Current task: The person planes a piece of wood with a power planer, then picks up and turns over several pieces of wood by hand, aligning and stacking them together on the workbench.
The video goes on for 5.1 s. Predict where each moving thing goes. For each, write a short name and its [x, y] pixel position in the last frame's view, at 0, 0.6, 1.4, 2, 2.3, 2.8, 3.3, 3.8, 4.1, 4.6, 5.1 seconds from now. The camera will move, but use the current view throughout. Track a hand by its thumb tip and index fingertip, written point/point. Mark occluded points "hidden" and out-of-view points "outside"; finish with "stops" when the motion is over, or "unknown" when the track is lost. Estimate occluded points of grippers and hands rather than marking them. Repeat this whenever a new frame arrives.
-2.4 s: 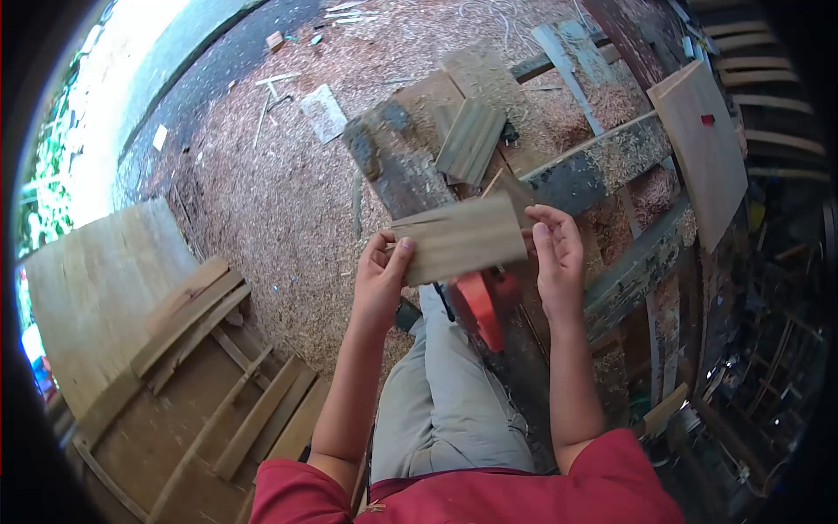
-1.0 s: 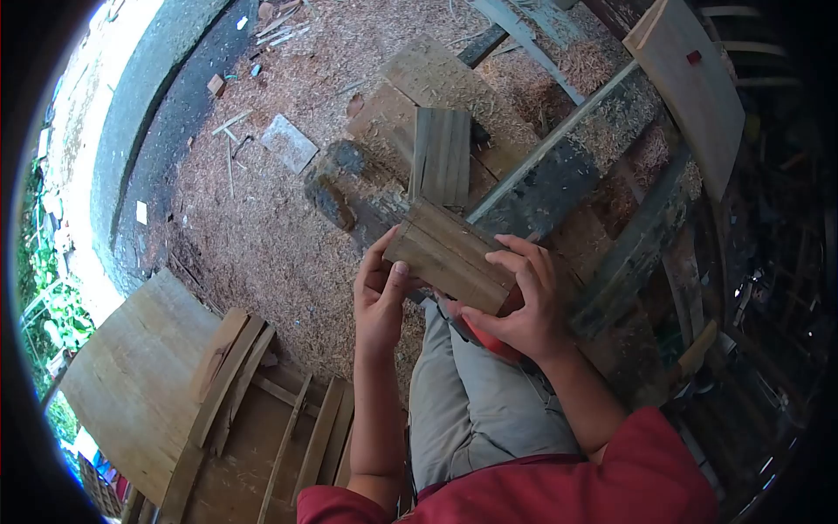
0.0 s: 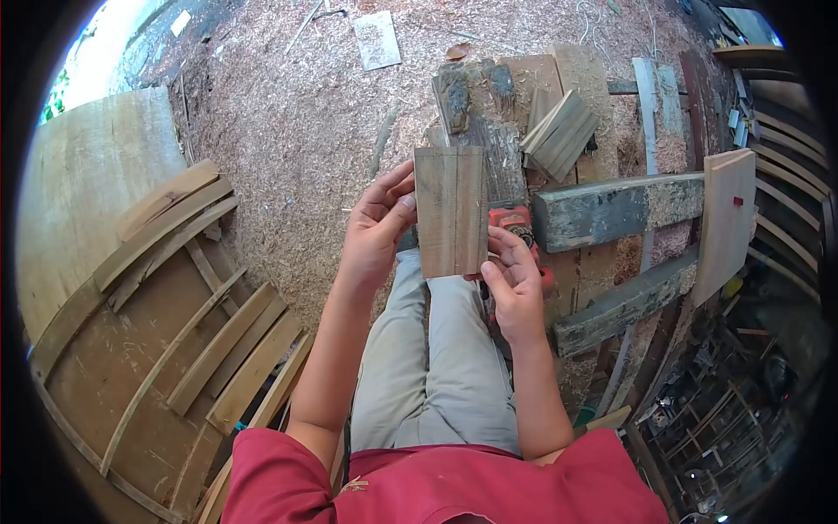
red electric power planer: [520, 244] [520, 244] [520, 244] [520, 244] [520, 244] [506, 308] [391, 408] [307, 424] [285, 420] [293, 402] [425, 430]
short wooden board: [450, 211] [555, 215] [612, 192] [587, 172] [546, 170] [458, 158] [464, 318] [390, 436] [367, 446] [401, 400] [511, 401]
short wooden board: [563, 135] [563, 135] [571, 144] [582, 170] [568, 180] [477, 171] [465, 327] [382, 437] [360, 446] [395, 403] [506, 406]
short wooden board: hidden hidden hidden hidden hidden hidden hidden [374, 438] [353, 446] hidden hidden
short wooden board: [541, 111] [541, 111] [554, 111] [513, 147] [489, 168] [445, 208] [393, 347] [363, 428] [345, 435] hidden hidden
left hand: [409, 196]/[410, 162] [529, 179]/[536, 169] [579, 147]/[552, 114] [568, 141]/[543, 127] [560, 167]/[536, 141] [468, 140]/[464, 141] [490, 318]/[485, 297] [404, 439]/[401, 434] [381, 454]/[375, 440] [412, 412]/[412, 386] [516, 406]/[523, 389]
right hand: [484, 264]/[488, 228] [562, 261]/[575, 240] [616, 228]/[621, 218] [603, 237]/[620, 218] [609, 277]/[614, 269] [487, 339]/[502, 338] [380, 417]/[387, 418] [296, 442]/[302, 439] [276, 439]/[280, 436] [286, 418]/[288, 418] [422, 444]/[421, 444]

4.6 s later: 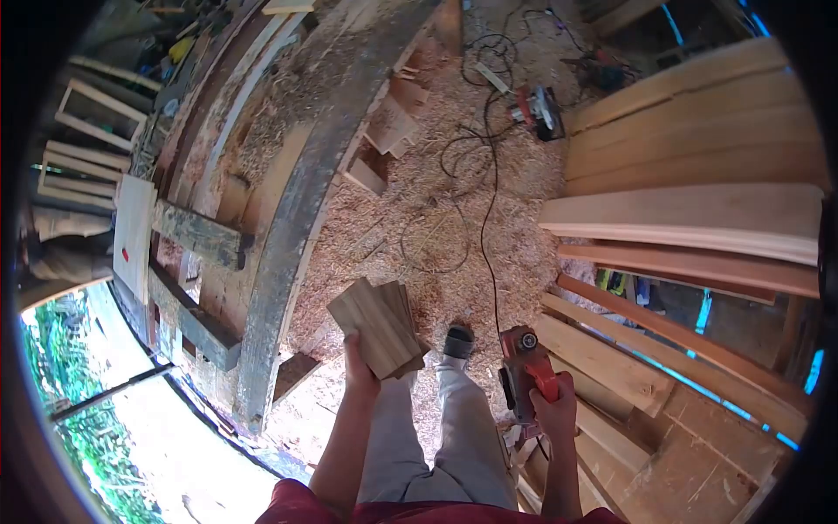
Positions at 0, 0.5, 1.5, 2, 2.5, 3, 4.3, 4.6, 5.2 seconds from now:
red electric power planer: [528, 373] [402, 233] [303, 131] [300, 143] [302, 148] [311, 150] [311, 138] stops
short wooden board: [373, 327] [288, 217] [263, 201] [257, 222] [265, 253] [262, 257] [266, 287] [282, 279] [274, 283]
short wooden board: [389, 321] [295, 207] hidden hidden [266, 214] [266, 214] [266, 219] [267, 219] [261, 280]
left hand: [351, 331]/[362, 320] [281, 213]/[278, 217] [292, 192]/[242, 214] [279, 205]/[245, 242] [270, 257]/[271, 253] [259, 283]/[262, 252] [282, 275]/[258, 299] [283, 294]/[282, 302] [286, 319]/[289, 303]
right hand: [533, 390]/[541, 382] [402, 245]/[413, 234] [300, 127]/[311, 125] [298, 138]/[304, 133] [302, 147]/[305, 140] [310, 147]/[312, 141] [283, 223]/[270, 208] [287, 237]/[266, 207] [284, 285]/[258, 274]

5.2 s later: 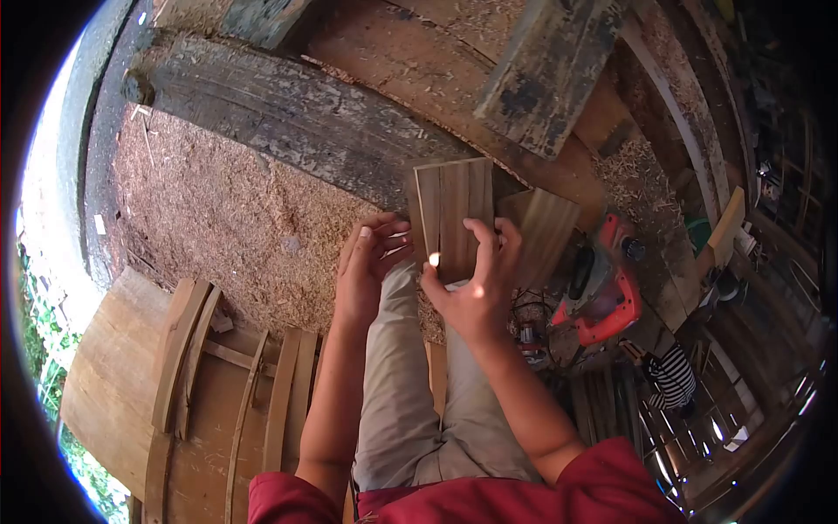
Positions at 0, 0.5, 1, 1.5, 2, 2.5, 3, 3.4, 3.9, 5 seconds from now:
short wooden board: [439, 223] [436, 214] [436, 213] [438, 217] [434, 270] [441, 279] [431, 268] [452, 277] [481, 266] [501, 301]
short wooden board: [456, 217] [446, 210] [445, 207] [451, 213] [451, 275] [460, 277] [445, 255] [468, 266] [490, 242] [520, 304]
left hand: [363, 228]/[391, 216] [332, 237]/[384, 222] [327, 242]/[381, 227] [331, 224]/[345, 207] [436, 336]/[433, 209] [461, 293]/[449, 220] [375, 212]/[392, 195] [398, 227]/[422, 225] [425, 256]/[413, 234] [493, 368]/[481, 309]
right hand: [437, 265]/[471, 221] [416, 245]/[458, 207] [418, 238]/[459, 200] [430, 254]/[474, 209] [434, 340]/[468, 274] [454, 340]/[473, 267] [473, 321]/[495, 281] [493, 319]/[514, 282] [527, 281]/[528, 261] [560, 272]/[534, 257]

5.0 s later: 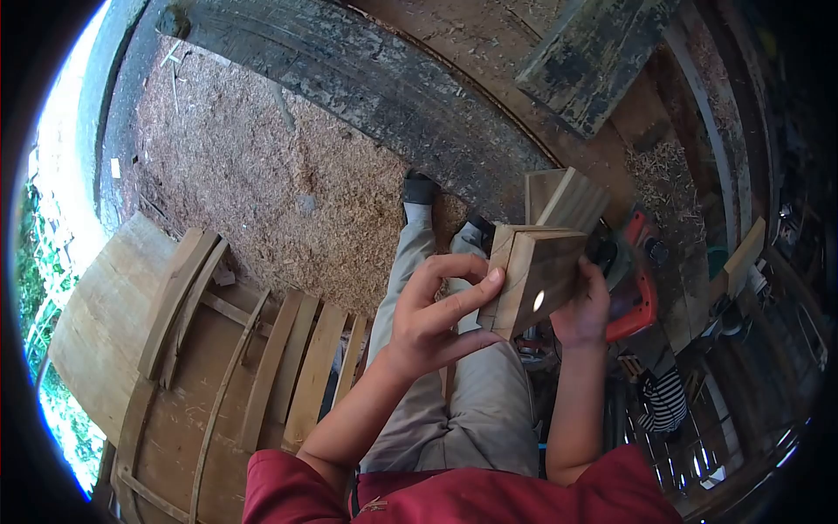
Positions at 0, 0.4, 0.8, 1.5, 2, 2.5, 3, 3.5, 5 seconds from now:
short wooden board: [521, 275] [507, 282] [510, 260] [460, 142] [461, 146] [457, 143] [461, 145] [464, 142] [459, 130]
short wooden board: [542, 280] [529, 287] [514, 266] [460, 150] [459, 155] [457, 153] [460, 154] [462, 152] [457, 144]
short wooden board: [574, 204] [574, 204] [574, 204] [574, 204] [574, 204] [574, 204] [574, 204] [574, 204] [578, 238]
left hand: [505, 345]/[504, 272] [482, 349]/[482, 283] [463, 306]/[475, 200] [408, 174]/[433, 100] [405, 173]/[435, 103] [406, 169]/[426, 106] [407, 167]/[428, 104] [408, 173]/[431, 106] [505, 267]/[485, 225]
right hand: [584, 259]/[559, 238] [572, 262]/[546, 244] [576, 254]/[551, 235] [516, 137]/[513, 147] [501, 180]/[513, 137] [495, 186]/[497, 153] [495, 184]/[498, 154] [493, 185]/[495, 150] [598, 263]/[633, 233]

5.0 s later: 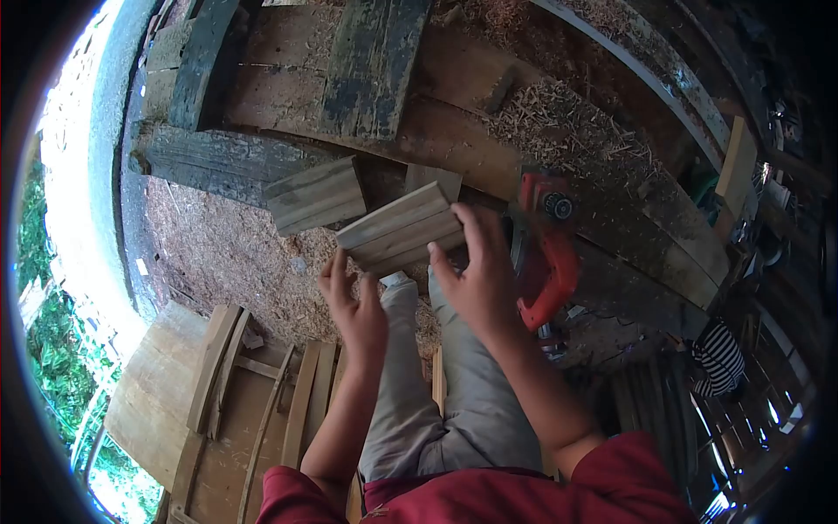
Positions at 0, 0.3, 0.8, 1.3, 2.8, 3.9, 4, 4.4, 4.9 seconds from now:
short wooden board: [401, 231] [333, 233] [333, 214] [333, 216] [327, 208] [312, 203] [309, 201] [317, 189] [317, 189]
short wooden board: [433, 187] [433, 187] [433, 187] [433, 187] [433, 187] [433, 187] [433, 187] [433, 187] [445, 214]
left hand: [367, 275]/[341, 246] [289, 258]/[271, 233] [271, 237]/[256, 206] [273, 229]/[261, 198] [293, 230]/[277, 170] [293, 231]/[277, 173] [300, 236]/[278, 168] [323, 252]/[319, 160] [343, 226]/[366, 162]
right hand: [434, 246]/[458, 202] [369, 248]/[384, 205] [333, 219]/[350, 182] [335, 218]/[353, 185] [338, 211]/[300, 173] [330, 204]/[298, 176] [331, 206]/[297, 173] [408, 226]/[454, 189] [424, 250]/[463, 208]

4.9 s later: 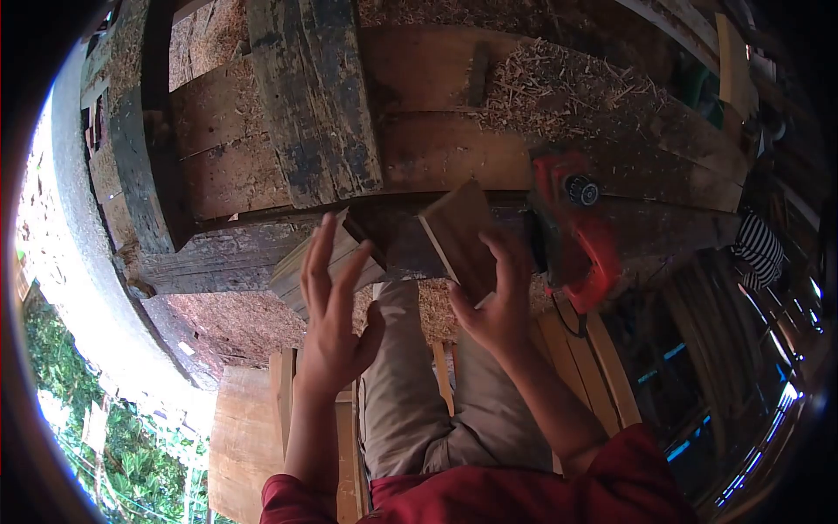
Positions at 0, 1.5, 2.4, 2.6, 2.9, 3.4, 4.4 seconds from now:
short wooden board: [325, 267] [307, 265] [315, 260] [315, 259] [314, 259] [314, 259] [321, 262]
short wooden board: [466, 241] [303, 286] [316, 284] [318, 282] [318, 282] [318, 281] [327, 280]
left hand: [369, 303]/[365, 241] [305, 320]/[269, 275] [296, 333]/[283, 301] [300, 332]/[285, 301] [288, 325]/[283, 294] [268, 314]/[289, 285] [279, 318]/[290, 285]
right hand: [457, 284]/[484, 232] [355, 283]/[292, 250] [351, 282]/[366, 244] [342, 289]/[364, 249] [340, 283]/[361, 240] [336, 274]/[348, 243] [337, 284]/[360, 230]

